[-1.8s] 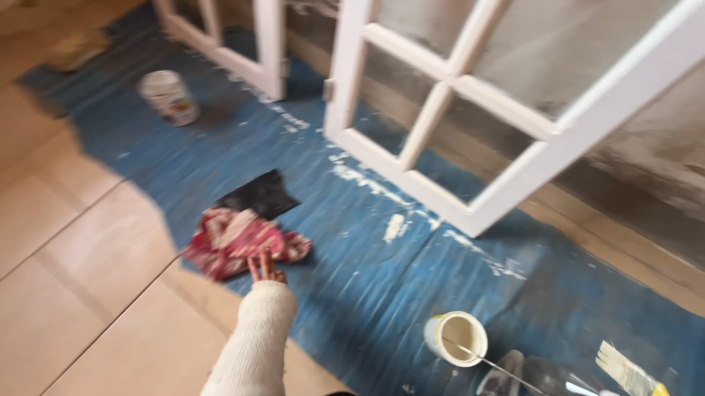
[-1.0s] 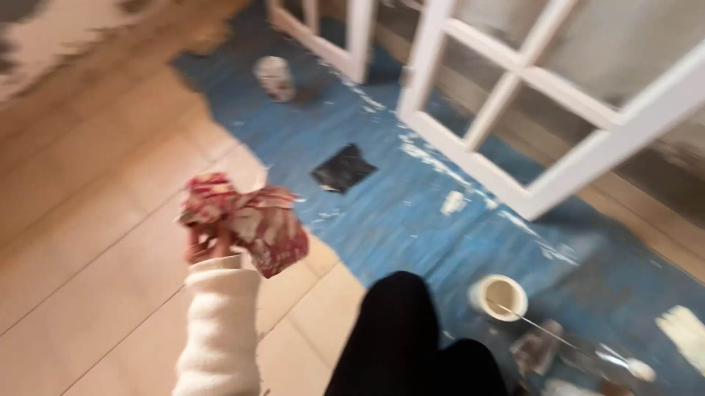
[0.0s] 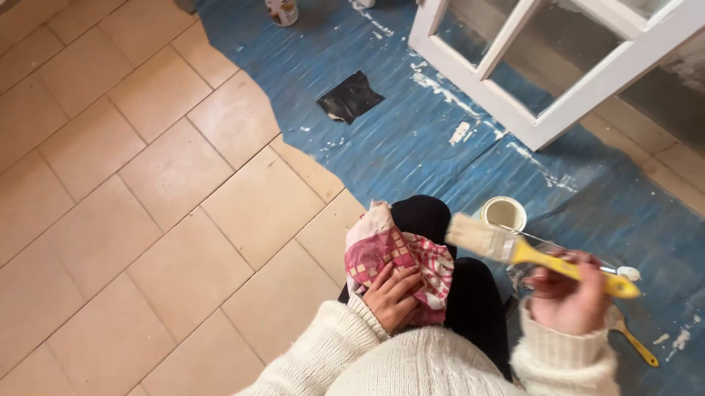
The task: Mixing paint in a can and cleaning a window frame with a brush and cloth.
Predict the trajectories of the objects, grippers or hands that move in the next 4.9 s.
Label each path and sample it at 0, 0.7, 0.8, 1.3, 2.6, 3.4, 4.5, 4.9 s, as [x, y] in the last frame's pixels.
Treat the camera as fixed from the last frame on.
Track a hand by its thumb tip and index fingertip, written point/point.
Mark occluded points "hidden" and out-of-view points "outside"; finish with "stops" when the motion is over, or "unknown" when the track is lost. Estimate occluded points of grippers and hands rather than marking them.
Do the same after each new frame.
pink patterned cloth: [397, 262] [406, 273] [405, 271] [399, 248] [399, 250] [381, 241] [383, 208] [383, 208]
yellow-handled paintbrush with pale bristles: [531, 254] [439, 269] [449, 272] [503, 248] [452, 275] [544, 340] [559, 323] [555, 324]
left hand: [413, 312]/[412, 302] [380, 260]/[377, 253] [376, 256]/[370, 247] [370, 242]/[366, 234] [368, 241]/[368, 238] [351, 227]/[354, 218] [428, 328]/[448, 302] [422, 331]/[423, 321]
right hand: [580, 262]/[567, 265] [461, 267]/[458, 267] [469, 270]/[464, 270] [550, 258]/[535, 255] [479, 262]/[467, 275] [560, 349]/[538, 355] [577, 333]/[571, 330] [574, 332]/[568, 332]

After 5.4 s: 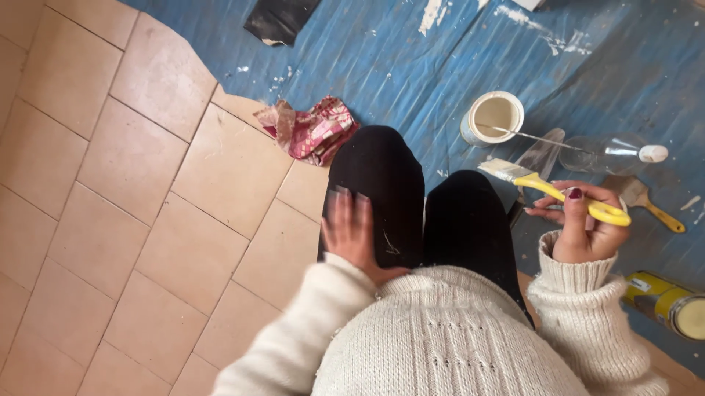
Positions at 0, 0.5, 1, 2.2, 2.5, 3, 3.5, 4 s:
yellow-handled paintbrush with pale bristles: [549, 191] [546, 190] [553, 185] [436, 204] [419, 201] [393, 172] [397, 167] [388, 164]
thin metal stirring rod: [551, 142] [551, 142] [551, 142] [551, 142] [551, 142] [529, 111] [497, 87] [501, 88]
left hand: [401, 256]/[350, 186] [377, 225]/[363, 190] [367, 208]/[351, 162] [367, 201]/[360, 149] [433, 174]/[436, 134] [416, 155]/[408, 140] [423, 155]/[410, 152] [418, 146]/[414, 144]
right hand: [576, 191]/[569, 191] [572, 188]/[565, 187] [583, 191]/[577, 188] [443, 210]/[440, 201] [427, 221]/[438, 196] [499, 111]/[501, 107] [478, 96]/[478, 97] [482, 94]/[484, 101]

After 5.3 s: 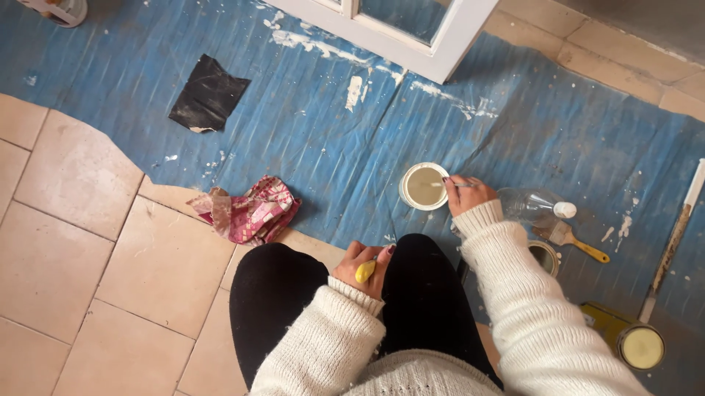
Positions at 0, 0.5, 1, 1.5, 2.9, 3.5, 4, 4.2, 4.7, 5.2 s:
yellow-handled paintbrush with pale bristles: [367, 268] [374, 253] [374, 250] [373, 246] [423, 196] [408, 194] [408, 194] [407, 191] [419, 195] [412, 192]
thin metal stirring rod: [463, 186] [473, 215] [462, 202] [458, 199] [527, 224] stops
left hand: [386, 247]/[385, 251] [391, 251]/[387, 243] [389, 252]/[385, 240] [389, 249]/[384, 232] [402, 193]/[419, 189] [388, 190]/[405, 189] [397, 191]/[407, 188] [397, 190]/[404, 185] [409, 193]/[418, 188] [404, 192]/[411, 186]
right hand: [446, 180]/[450, 183] [454, 217]/[456, 209] [447, 195]/[447, 191] [449, 198]/[449, 196] [545, 223]/[528, 220] [560, 228]/[543, 226] [563, 230]/[546, 227] [566, 231]/[547, 228] [556, 220]/[534, 219] [563, 226]/[540, 226]

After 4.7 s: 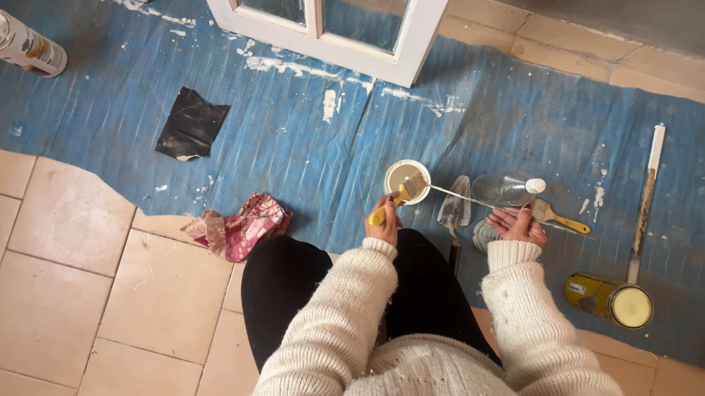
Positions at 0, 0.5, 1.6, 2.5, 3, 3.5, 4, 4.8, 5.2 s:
yellow-handled paintbrush with pale bristles: [398, 199] [391, 198] [391, 195] [388, 198] [388, 196] [387, 191] [409, 196] [433, 189] [453, 168]
thin metal stirring rod: [509, 212] [509, 214] [501, 206] [549, 222] [616, 273] [569, 244] [569, 244] [569, 244] hidden
small yellow can of white paint: [407, 181] [407, 181] [407, 181] [407, 181] [407, 181] [407, 181] [407, 181] [401, 177] [361, 153]
left hand: [388, 199]/[396, 193] [383, 198]/[389, 192] [382, 196]/[390, 191] [380, 196]/[388, 189] [382, 197]/[386, 186] [380, 194]/[381, 180] [417, 212]/[390, 177] [417, 194]/[368, 164] [376, 187]/[312, 132]
right hand: [530, 206]/[510, 208] [538, 211]/[518, 214] [527, 202]/[512, 208] [584, 234]/[564, 227] [649, 272]/[626, 270] [499, 245]/[498, 245] [412, 197]/[405, 192] [431, 192]/[432, 185] [463, 168]/[451, 165]

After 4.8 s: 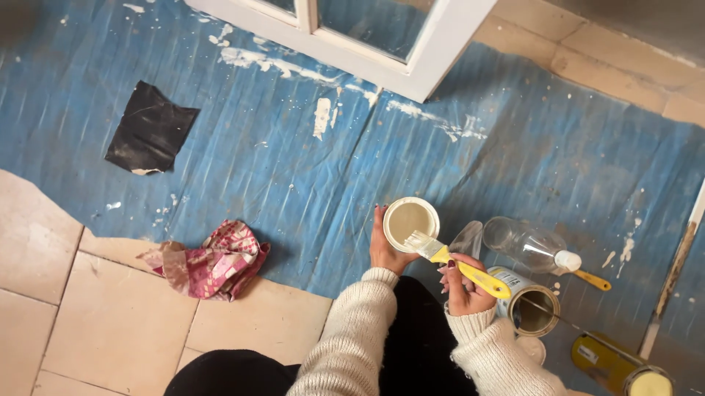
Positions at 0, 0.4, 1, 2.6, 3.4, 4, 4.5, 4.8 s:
yellow-handled paintbrush with pale bristles: [454, 262] [516, 323] hidden hidden hidden hidden hidden hidden
small yellow can of white paint: [411, 225] [358, 274] hidden hidden hidden hidden hidden hidden
left hand: [428, 250]/[372, 206] [386, 297]/[298, 222] unknown
right hand: [451, 267]/[453, 256] [534, 332]/[510, 312] unknown

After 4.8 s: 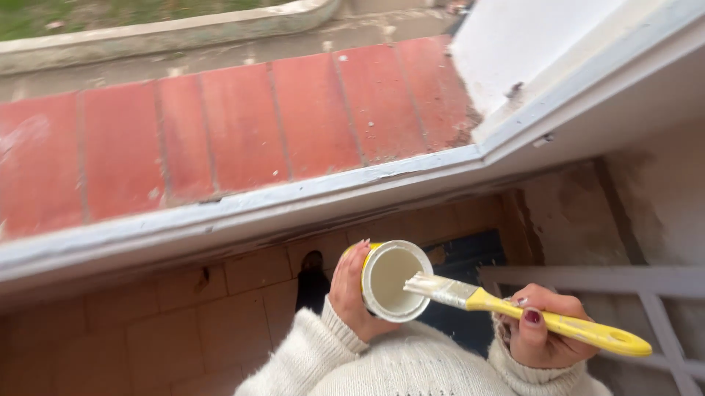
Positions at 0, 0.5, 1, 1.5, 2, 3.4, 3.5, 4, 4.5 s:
yellow-handled paintbrush with pale bristles: [518, 311] [448, 276] [400, 237] [388, 230] [447, 226] [396, 233] [392, 229] [358, 163] [359, 157]
small yellow can of white paint: [393, 279] [363, 225] [359, 210] [360, 212] [357, 211] [366, 209] [365, 200] [334, 156] [328, 160]
left hand: [406, 310]/[368, 248] [381, 261]/[354, 198] [376, 245]/[356, 189] [376, 248]/[355, 188] [376, 248]/[344, 182] [378, 242]/[348, 174] [377, 234]/[340, 166] [357, 186]/[313, 136] [350, 191]/[324, 146]
right hand: [534, 312]/[527, 301] [454, 271]/[464, 262] [392, 234]/[401, 227] [378, 229]/[386, 223] [465, 213]/[457, 228] [392, 234]/[401, 224] [387, 230]/[395, 220] [350, 167]/[359, 157] [359, 171]/[375, 151]

